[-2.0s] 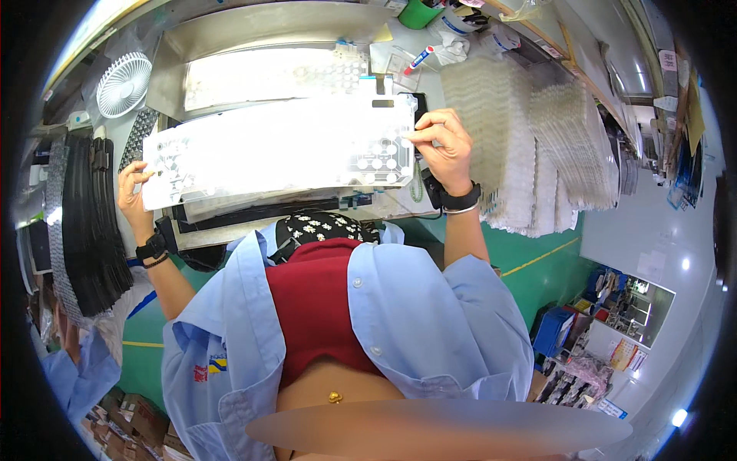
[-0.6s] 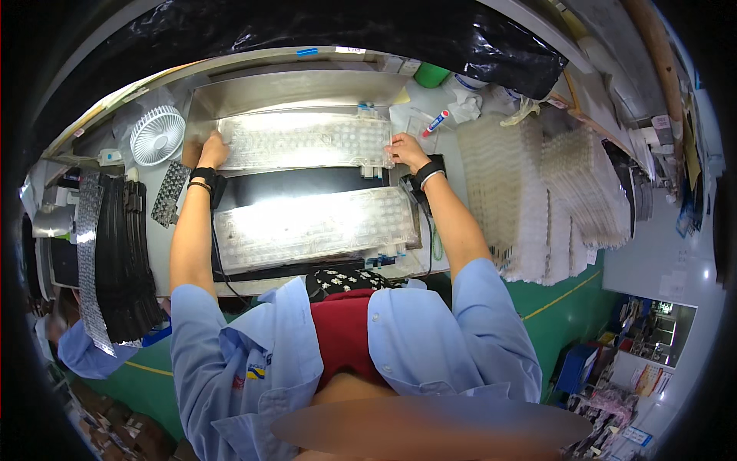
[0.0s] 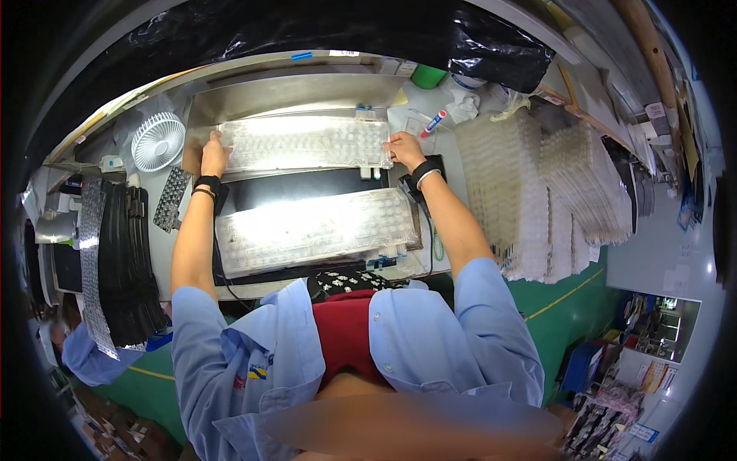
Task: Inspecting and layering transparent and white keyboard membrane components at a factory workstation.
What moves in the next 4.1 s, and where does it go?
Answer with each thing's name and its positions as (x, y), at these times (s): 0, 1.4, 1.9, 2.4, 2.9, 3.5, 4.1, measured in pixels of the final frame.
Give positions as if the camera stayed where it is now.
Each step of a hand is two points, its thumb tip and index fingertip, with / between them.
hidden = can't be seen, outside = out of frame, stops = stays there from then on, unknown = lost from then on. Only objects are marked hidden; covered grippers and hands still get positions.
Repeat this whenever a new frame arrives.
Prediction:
left hand: (229, 149)/(218, 135) (230, 142)/(225, 145) (234, 144)/(224, 132) (231, 151)/(224, 148) (231, 241)/(215, 229) (227, 235)/(222, 231) (213, 238)/(214, 228)
right hand: (382, 146)/(388, 141) (386, 140)/(388, 142) (390, 138)/(392, 145) (384, 151)/(403, 139) (410, 213)/(416, 196) (396, 200)/(396, 197) (422, 205)/(419, 194)

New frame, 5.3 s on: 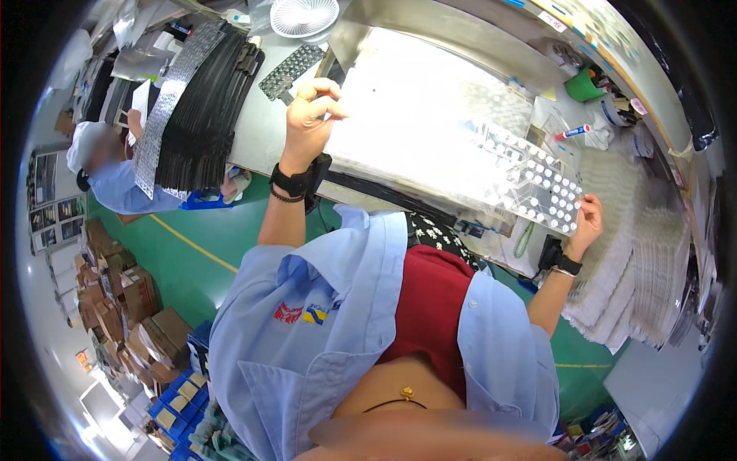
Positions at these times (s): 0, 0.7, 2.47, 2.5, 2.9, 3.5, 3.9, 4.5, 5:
translucent keyboard membrane sheet: (453, 154) (454, 149) (439, 140) (440, 139) (438, 139) (446, 86) (451, 77) stops
left hand: (340, 113)/(342, 112) (338, 115)/(339, 114) (298, 100)/(303, 95) (298, 100)/(304, 94) (334, 111)/(335, 98) (358, 53)/(361, 49) (356, 55)/(354, 39) (330, 125)/(320, 119) (331, 132)/(322, 122)
right hand: (575, 203)/(579, 205) (579, 203)/(582, 205) (554, 192)/(558, 192) (553, 191)/(558, 191) (522, 179)/(525, 172) (515, 125)/(518, 116) (531, 134)/(534, 125) (520, 200)/(523, 192) (531, 199)/(531, 190)

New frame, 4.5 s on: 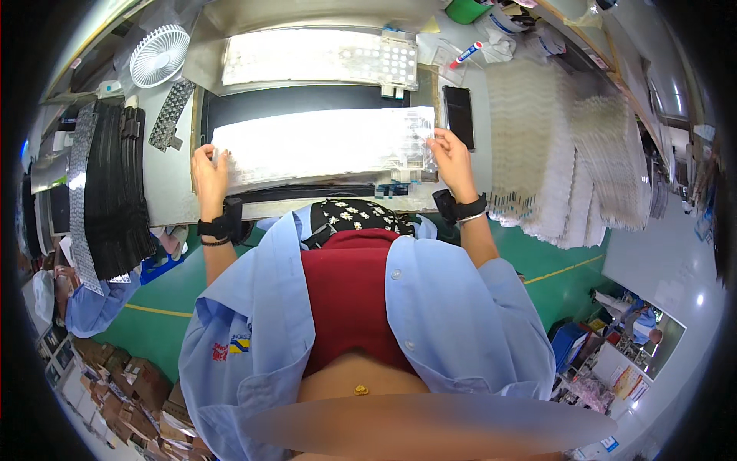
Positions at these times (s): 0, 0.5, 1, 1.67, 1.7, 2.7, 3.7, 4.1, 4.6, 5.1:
translucent keyboard membrane sheet: (325, 144) (327, 141) (314, 129) (319, 113) (322, 117) (324, 122) (320, 117) (331, 71) (326, 58) (324, 55)
left hand: (221, 150)/(211, 149) (224, 156)/(213, 150) (213, 137)/(212, 132) (220, 127)/(213, 122) (220, 128)/(214, 124) (189, 139)/(182, 139) (182, 143)/(176, 140) (212, 82)/(213, 80) (236, 57)/(228, 58) (243, 63)/(227, 48)
right hand: (432, 141)/(433, 133) (441, 136)/(439, 128) (455, 117)/(450, 107) (496, 115)/(503, 106) (497, 116)/(505, 108) (475, 124)/(478, 120) (457, 131)/(460, 128) (443, 93)/(452, 80) (410, 75)/(417, 66) (410, 74)/(422, 65)

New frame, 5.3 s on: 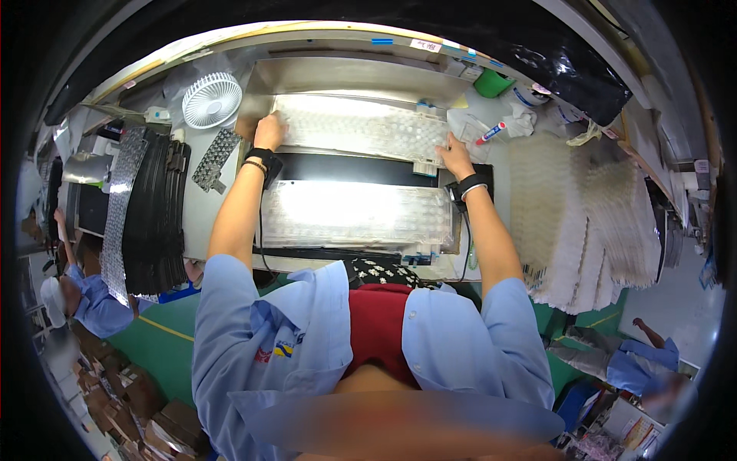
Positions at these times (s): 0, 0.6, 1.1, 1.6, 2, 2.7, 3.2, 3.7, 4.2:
translucent keyboard membrane sheet: (356, 213) (355, 208) (357, 207) (379, 181) (378, 194) (370, 198) (366, 198) (365, 152) (363, 125)
left hand: (287, 126)/(279, 113) (271, 203)/(259, 191) (260, 197)/(259, 194) (266, 191)/(267, 179) (265, 204)/(265, 203) (255, 203)/(253, 201) (242, 197)/(238, 193) (258, 140)/(263, 137) (275, 134)/(282, 112)
right hand: (435, 147)/(446, 132) (446, 219)/(451, 207) (453, 215)/(453, 203) (495, 199)/(495, 187) (510, 205)/(516, 203) (501, 208)/(501, 203) (491, 210)/(491, 207) (464, 159)/(463, 155) (454, 143)/(445, 132)

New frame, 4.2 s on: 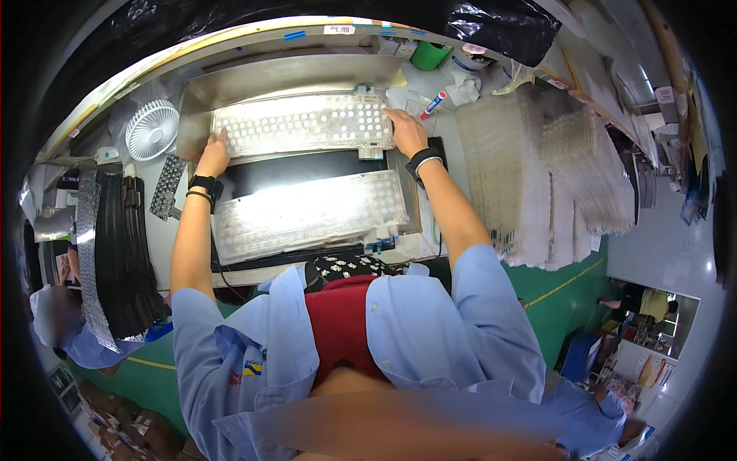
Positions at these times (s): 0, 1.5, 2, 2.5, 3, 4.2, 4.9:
translucent keyboard membrane sheet: (311, 214) (306, 195) (319, 191) (315, 195) (304, 203) (302, 126) (304, 127)
left hand: (220, 151)/(223, 128) (197, 215)/(205, 212) (210, 222)/(206, 221) (211, 223)/(207, 226) (193, 228)/(186, 226) (214, 132)/(203, 129) (228, 136)/(216, 133)
right hand: (398, 123)/(387, 114) (427, 170)/(422, 158) (455, 165)/(460, 158) (458, 174)/(461, 172) (443, 177)/(446, 175) (389, 130)/(397, 110) (388, 133)/(393, 112)

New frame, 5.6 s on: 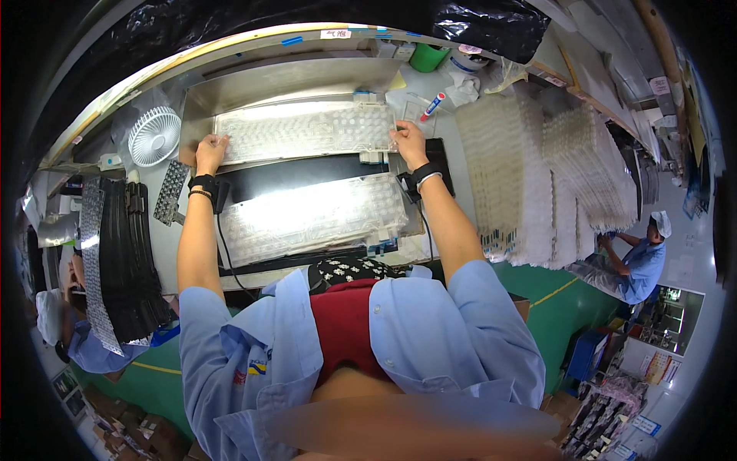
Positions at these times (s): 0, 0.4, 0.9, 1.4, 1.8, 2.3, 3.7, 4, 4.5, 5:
translucent keyboard membrane sheet: (314, 217) (314, 217) (314, 217) (312, 215) (310, 213) (314, 192) (318, 196) (313, 200) (310, 204) (306, 172)
left hand: (226, 138)/(218, 140) (224, 140)/(212, 132) (226, 154)/(217, 144) (240, 232)/(225, 219) (221, 230)/(218, 228) (201, 223)/(203, 215) (206, 231)/(205, 231) (201, 230)/(203, 230) (196, 232)/(195, 229) (204, 192)/(209, 186)
right hand: (390, 132)/(395, 126) (385, 136)/(397, 124) (389, 144)/(409, 126) (402, 200)/(405, 183) (404, 196)/(404, 186) (437, 174)/(432, 160) (451, 175)/(456, 174) (447, 178)/(451, 178) (433, 186)/(435, 186) (411, 152)/(410, 151)

